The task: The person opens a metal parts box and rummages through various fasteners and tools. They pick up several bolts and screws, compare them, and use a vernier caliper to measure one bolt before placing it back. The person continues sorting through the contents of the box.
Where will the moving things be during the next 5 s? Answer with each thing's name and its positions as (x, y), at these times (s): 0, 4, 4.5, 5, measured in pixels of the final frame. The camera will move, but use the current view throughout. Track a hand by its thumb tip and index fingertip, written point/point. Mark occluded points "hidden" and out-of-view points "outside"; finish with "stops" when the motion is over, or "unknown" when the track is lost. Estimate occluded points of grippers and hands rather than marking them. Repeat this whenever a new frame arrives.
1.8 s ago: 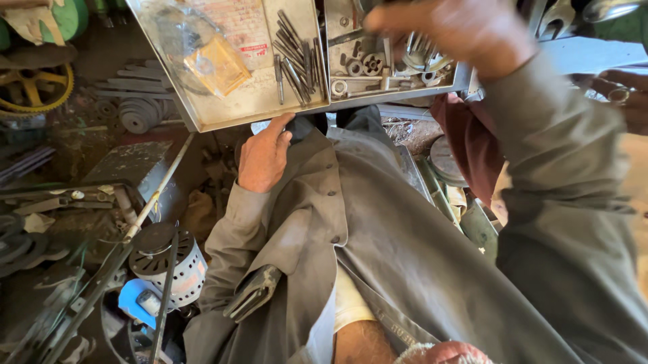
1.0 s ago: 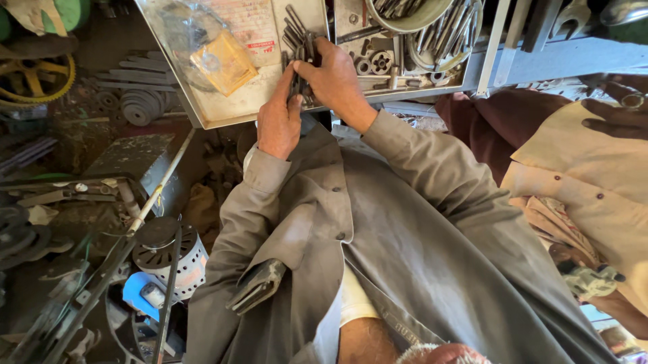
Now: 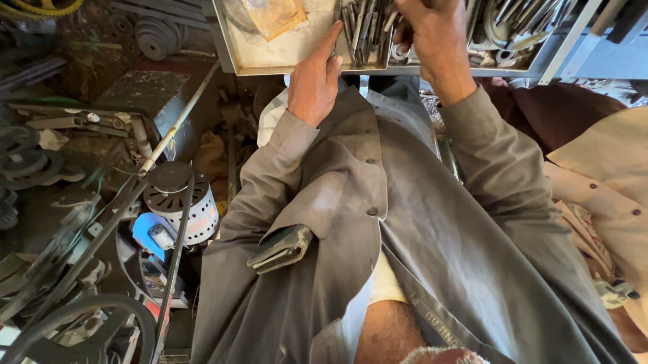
left hand: (338, 59)/(338, 21) (335, 78)/(336, 54) (341, 81)/(344, 57) (353, 85)/(362, 69)

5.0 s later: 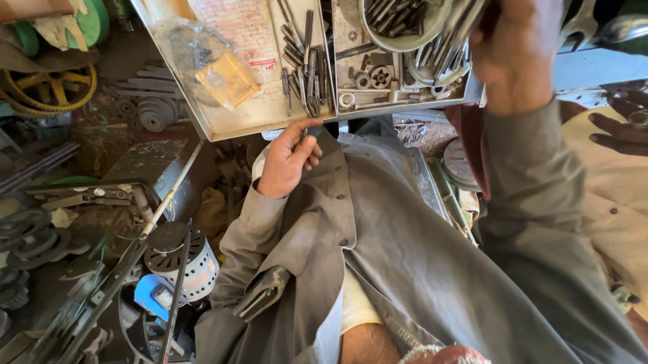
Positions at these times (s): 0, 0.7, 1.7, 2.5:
small thin steel tap: (304, 134) (301, 126) (291, 125) (274, 125)
left hand: (312, 138)/(318, 123) (315, 126)/(316, 122) (307, 122)/(308, 120) (284, 123)/(290, 120)

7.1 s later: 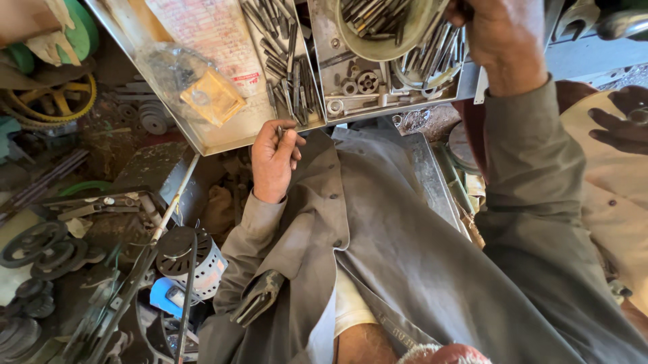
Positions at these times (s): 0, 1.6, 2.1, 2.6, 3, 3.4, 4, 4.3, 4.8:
bunch of steel thread taps: hidden hidden hidden (392, 12) (359, 80) (332, 106) (335, 108) (314, 78) (292, 70)
small thin steel tap: (280, 132) (284, 136) (281, 135) (280, 134) (289, 101) (272, 102) (268, 104) (267, 100) (273, 90)
left hand: (291, 132)/(294, 126) (295, 134)/(299, 128) (293, 134)/(296, 128) (293, 133)/(297, 126) (303, 102)/(307, 90) (292, 98)/(292, 96) (282, 101)/(287, 103) (282, 97)/(284, 95) (287, 87)/(282, 88)
right hand: outside/(453, 4) (414, 12)/(420, 15) unknown

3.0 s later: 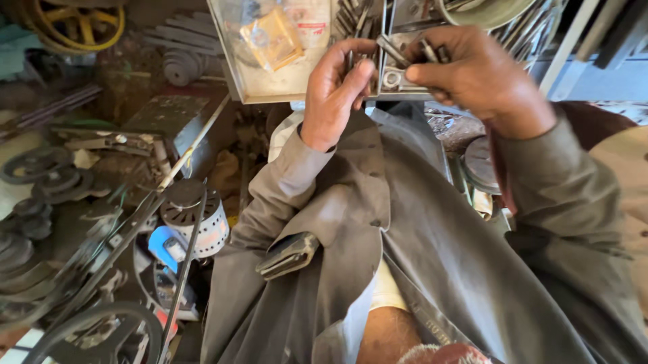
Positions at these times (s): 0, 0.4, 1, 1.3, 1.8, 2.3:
bunch of steel thread taps: (429, 53) (388, 78) (390, 82) (370, 48) (352, 34) hidden
small thin steel tap: (349, 62) (330, 60) (324, 61) (321, 60) (325, 52) hidden
left hand: (366, 65)/(370, 54) (352, 60)/(351, 58) (340, 62)/(343, 66) (338, 59)/(338, 59) (340, 52)/(334, 52) (334, 48)/(335, 46)
right hand: (406, 73)/(403, 66) (365, 91)/(368, 81) (373, 84)/(371, 74) (362, 67)/(370, 48) (360, 63)/(363, 40) (346, 39)/(350, 13)

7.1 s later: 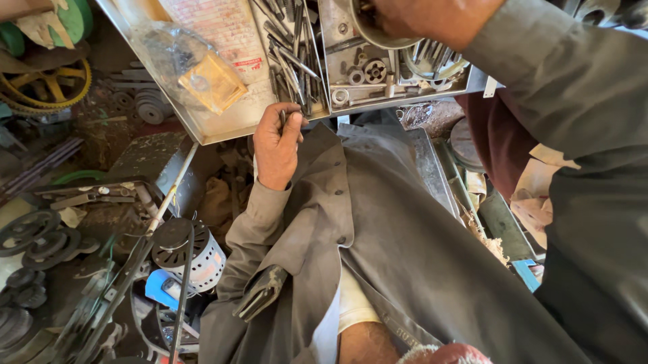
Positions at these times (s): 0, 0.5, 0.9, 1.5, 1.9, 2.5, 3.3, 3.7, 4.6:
bunch of thick steel thread taps: hidden hidden hidden outside outside (434, 21) (453, 27) (452, 27) (403, 53)
small thin steel tap: (282, 119) (283, 120) (286, 116) (290, 108) (291, 108) (336, 79) (328, 83) stops
slim steel thread tap: hidden hidden hidden outside (430, 3) (395, 48) (359, 60) (360, 54) (368, 68)
left hand: (297, 116)/(297, 110) (297, 116)/(297, 111) (300, 111)/(301, 106) (305, 104)/(306, 100) (306, 104)/(307, 100) (352, 82)/(353, 73) (346, 80)/(349, 79) (345, 78)/(351, 76) (345, 81)/(353, 93)

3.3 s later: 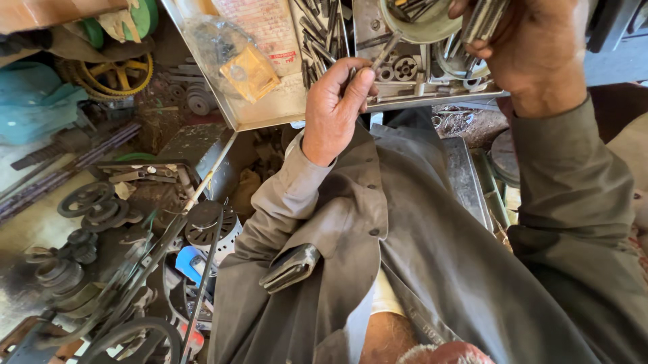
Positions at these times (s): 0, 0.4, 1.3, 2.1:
bunch of thick steel thread taps: (485, 22) (482, 21) (428, 47) (429, 61)
slim steel thread tap: (384, 54) (385, 48) (392, 62) (391, 74)
left hand: (369, 73)/(373, 73) (368, 70)/(375, 70) (367, 74)/(376, 86) (360, 77)/(372, 95)
right hand: outside/(491, 10) outside/(488, 2) (414, 54)/(411, 50) (419, 62)/(414, 62)

